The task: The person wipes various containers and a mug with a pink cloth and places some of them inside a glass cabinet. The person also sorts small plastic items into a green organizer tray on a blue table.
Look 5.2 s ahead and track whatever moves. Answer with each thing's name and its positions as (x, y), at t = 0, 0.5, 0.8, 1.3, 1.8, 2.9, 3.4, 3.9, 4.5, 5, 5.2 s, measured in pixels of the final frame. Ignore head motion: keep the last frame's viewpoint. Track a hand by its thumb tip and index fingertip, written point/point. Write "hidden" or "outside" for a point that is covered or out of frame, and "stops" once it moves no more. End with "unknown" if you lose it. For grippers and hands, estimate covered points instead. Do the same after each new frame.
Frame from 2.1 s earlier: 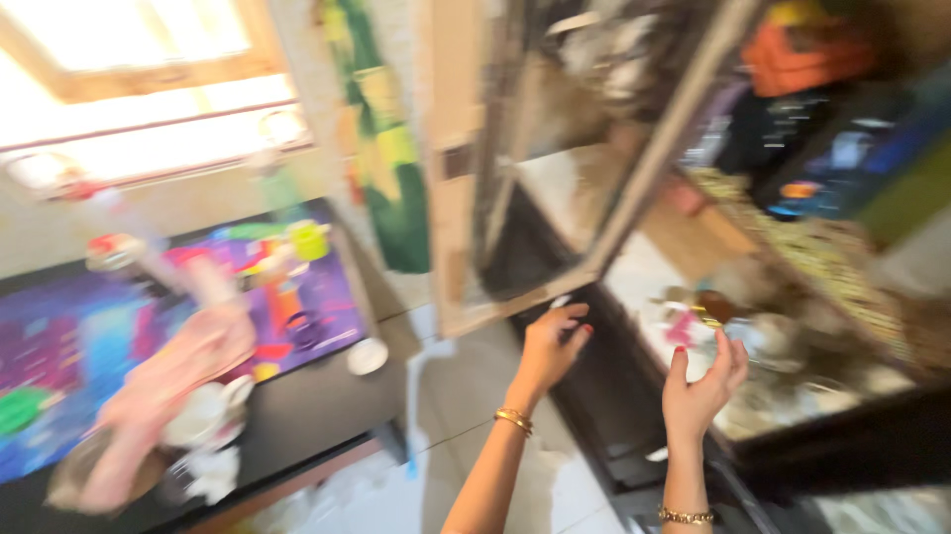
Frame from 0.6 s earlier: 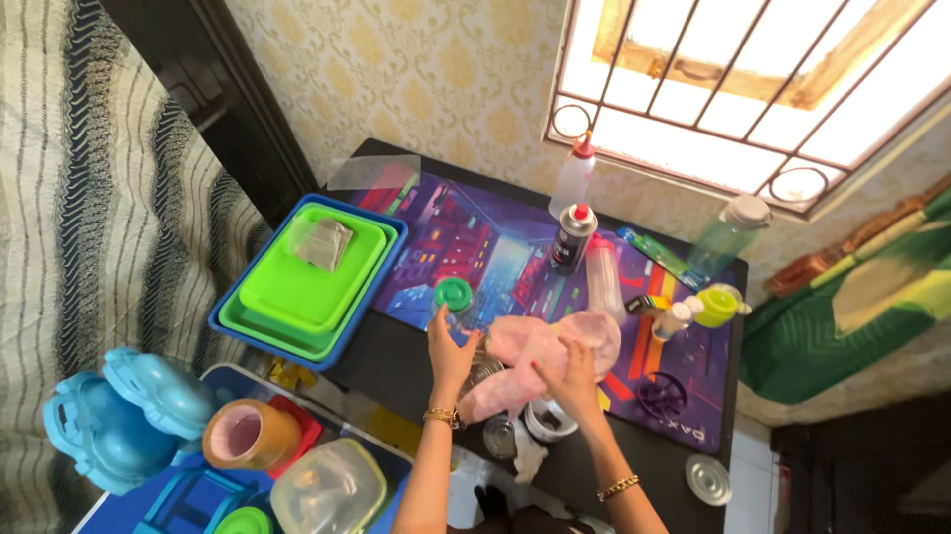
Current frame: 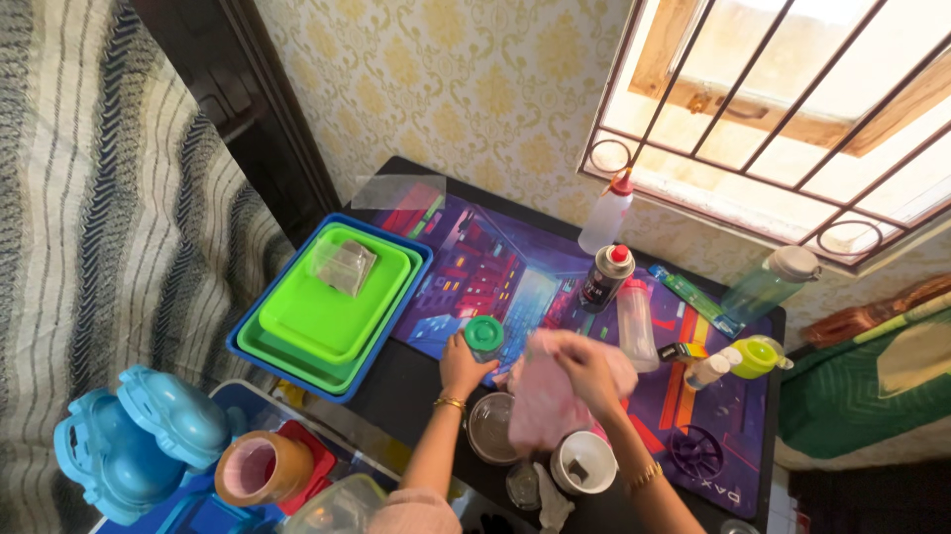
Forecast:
pink cloth: (557, 389) (537, 356) (544, 350) (545, 358) (545, 358) (534, 364) (543, 359) (529, 356) (527, 353) (537, 355) (535, 352)
left hand: (497, 364)/(463, 329) (484, 352)/(478, 345) (486, 361)/(481, 336) (482, 360)/(480, 337) (485, 363)/(480, 336) (496, 375)/(479, 336) (480, 372)/(481, 334) (494, 376)/(491, 338) (499, 380)/(490, 365) (503, 383)/(487, 349) (508, 379)/(474, 347)
right hand: (556, 354)/(554, 348) (494, 351)/(491, 322) (493, 340)/(496, 322) (511, 352)/(495, 324) (496, 346)/(501, 327) (510, 347)/(509, 330) (495, 345)/(514, 330) (508, 352)/(504, 333) (507, 336)/(509, 327) (506, 338)/(514, 332) (514, 346)/(511, 322)

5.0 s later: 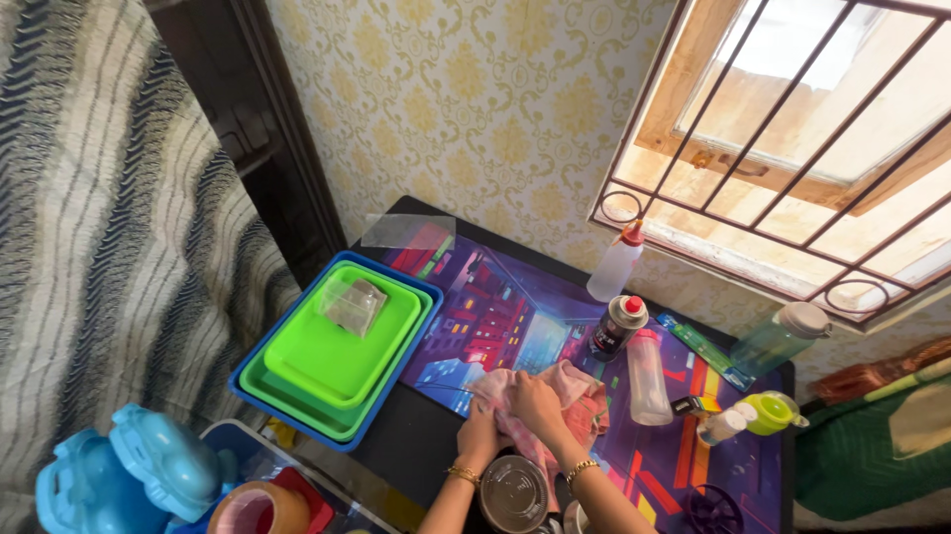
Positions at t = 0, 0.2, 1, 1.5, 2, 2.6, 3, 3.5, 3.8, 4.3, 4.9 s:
pink cloth: (542, 408) (541, 404) (585, 396) (553, 459) (563, 426) (563, 426) (563, 426) hidden hidden hidden hidden
glass jar with green lid: hidden hidden (552, 391) (589, 391) (741, 503) outside outside hidden hidden hidden hidden
left hand: (511, 439)/(494, 402) (516, 435)/(480, 400) (581, 416)/(570, 389) (580, 415)/(575, 384) outside/(725, 473) outside outside unknown
right hand: (513, 391)/(521, 384) (521, 400)/(518, 373) (621, 358)/(603, 352) (584, 441)/(579, 424) outside/(824, 531) outside outside unknown

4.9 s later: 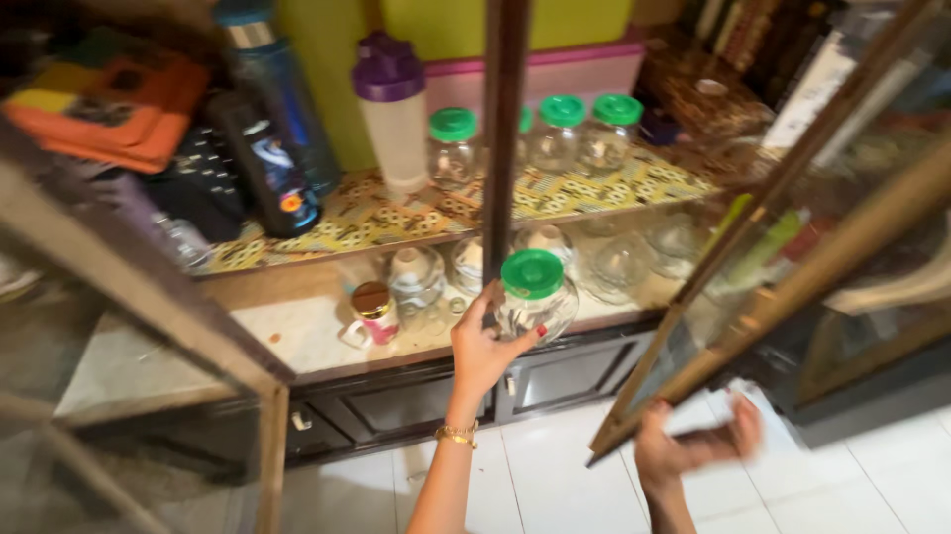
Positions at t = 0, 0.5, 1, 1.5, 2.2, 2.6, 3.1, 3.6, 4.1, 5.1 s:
glass jar with green lid: (533, 295) (644, 179) (679, 110) (686, 86) (679, 83) (684, 95) (679, 99) (678, 96) (678, 98) (656, 118)
dark-framed glass cabinet door with white handle: (780, 252) (916, 110) stops
left hand: (538, 330)/(497, 281) (642, 227)/(597, 184) (684, 153)/(631, 122) (651, 123)/(644, 75) (619, 133)/(631, 76) (586, 144)/(554, 109) (581, 149)/(518, 128) (586, 158)/(575, 121) (625, 163)/(632, 110) (765, 345)/(746, 253)
right hand: (667, 405)/(739, 415) (608, 258)/(673, 206) (661, 181)/(698, 136) (664, 149)/(694, 109) (662, 144)/(686, 102) (664, 152)/(686, 114) (663, 151)/(686, 117) (664, 150)/(679, 121) (662, 152)/(679, 121) (613, 253)/(630, 232)

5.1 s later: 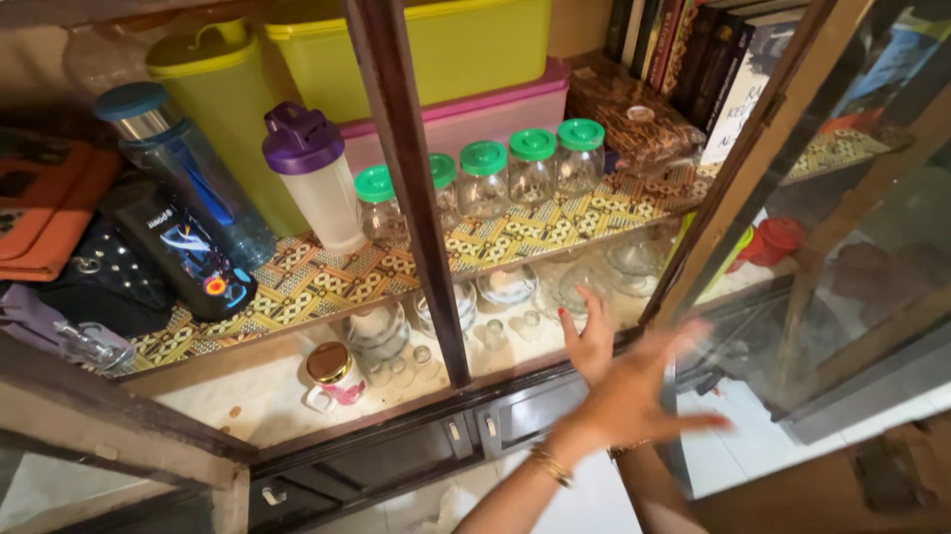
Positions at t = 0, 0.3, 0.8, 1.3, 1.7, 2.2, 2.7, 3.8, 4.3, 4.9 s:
dark-framed glass cabinet door with white handle: (817, 267) (802, 293) (706, 309) (642, 287) (658, 255) (659, 240) (588, 275) stops
left hand: (724, 443)/(694, 329) outside/(766, 402) (588, 481)/(567, 381) (494, 383)/(467, 345) (471, 344)/(392, 274) (478, 340)/(409, 276) (379, 424)/(326, 395) unknown
right hand: (564, 312)/(580, 287) (544, 348)/(560, 319) (500, 419)/(512, 366) (449, 434)/(446, 398) (508, 389)/(517, 369) (510, 372)/(519, 347) (465, 412)/(473, 391) outside outside outside

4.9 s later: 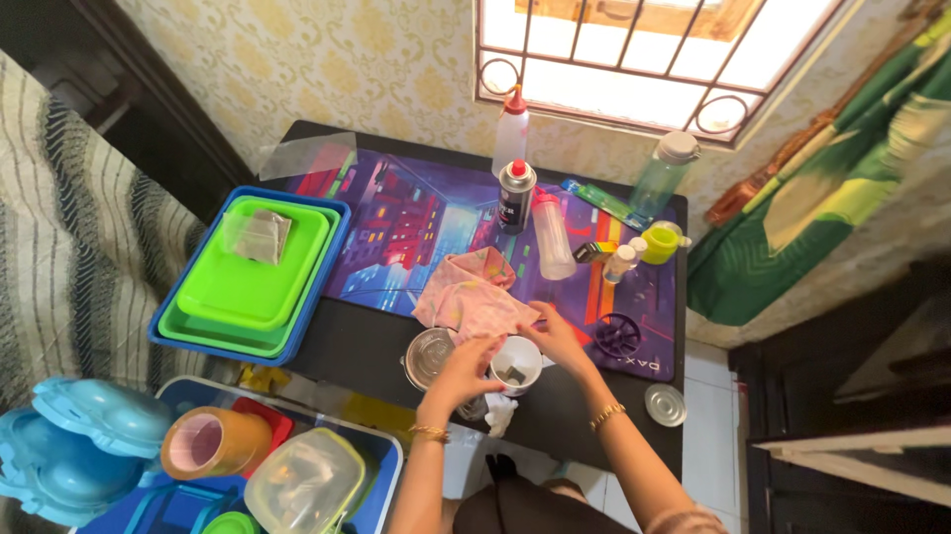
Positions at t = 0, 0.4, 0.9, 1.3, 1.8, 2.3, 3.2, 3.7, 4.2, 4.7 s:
pink cloth: (473, 297) (469, 285) (570, 261) (512, 290) (533, 289) (569, 288) (608, 354) (608, 354) hidden hidden
white floral mug: (514, 363) (512, 358) (511, 329) (512, 334) (512, 315) (530, 293) (742, 427) outside outside outside
left hand: (501, 387)/(498, 337) (505, 386)/(508, 326) (497, 357)/(512, 299) (509, 361)/(509, 307) (525, 329)/(508, 290) (538, 319)/(526, 256) (734, 460)/(778, 381) outside outside outside
right hand: (521, 326)/(531, 305) (512, 289)/(503, 286) (679, 254)/(648, 234) (535, 324)/(530, 313) (582, 299)/(555, 294) (588, 260)/(580, 253) (859, 515)/(824, 474) outside outside outside

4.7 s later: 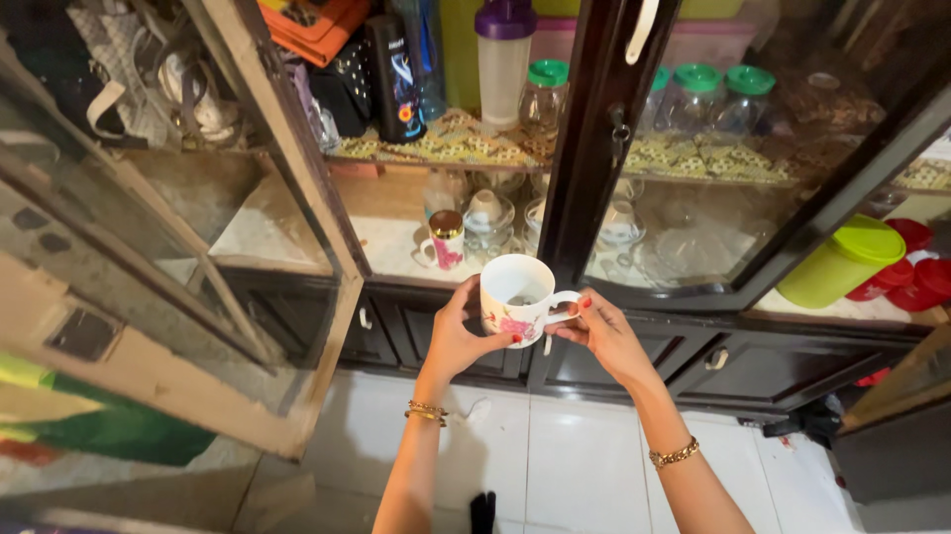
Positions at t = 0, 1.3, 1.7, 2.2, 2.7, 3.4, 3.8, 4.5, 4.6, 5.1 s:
white floral mug: (517, 300) (516, 122) (516, 118) (485, 152) (423, 230) (383, 248) (387, 238) (406, 236) stops
left hand: (516, 339)/(482, 274) (515, 142)/(486, 99) (515, 146)/(488, 105) (477, 185)/(460, 137) (402, 255)/(398, 215) (400, 262)/(392, 273) (390, 250)/(383, 250) (391, 243)/(389, 244) (392, 238)/(389, 232) (425, 249)/(417, 240)
right hand: (587, 297)/(572, 318) (538, 164)/(557, 136) (532, 164)/(546, 127) (520, 175)/(515, 159) (450, 241)/(447, 238) (394, 283)/(391, 275) (418, 286)/(423, 274) (454, 266)/(469, 249) (456, 266)/(469, 248) (461, 281)/(476, 258)

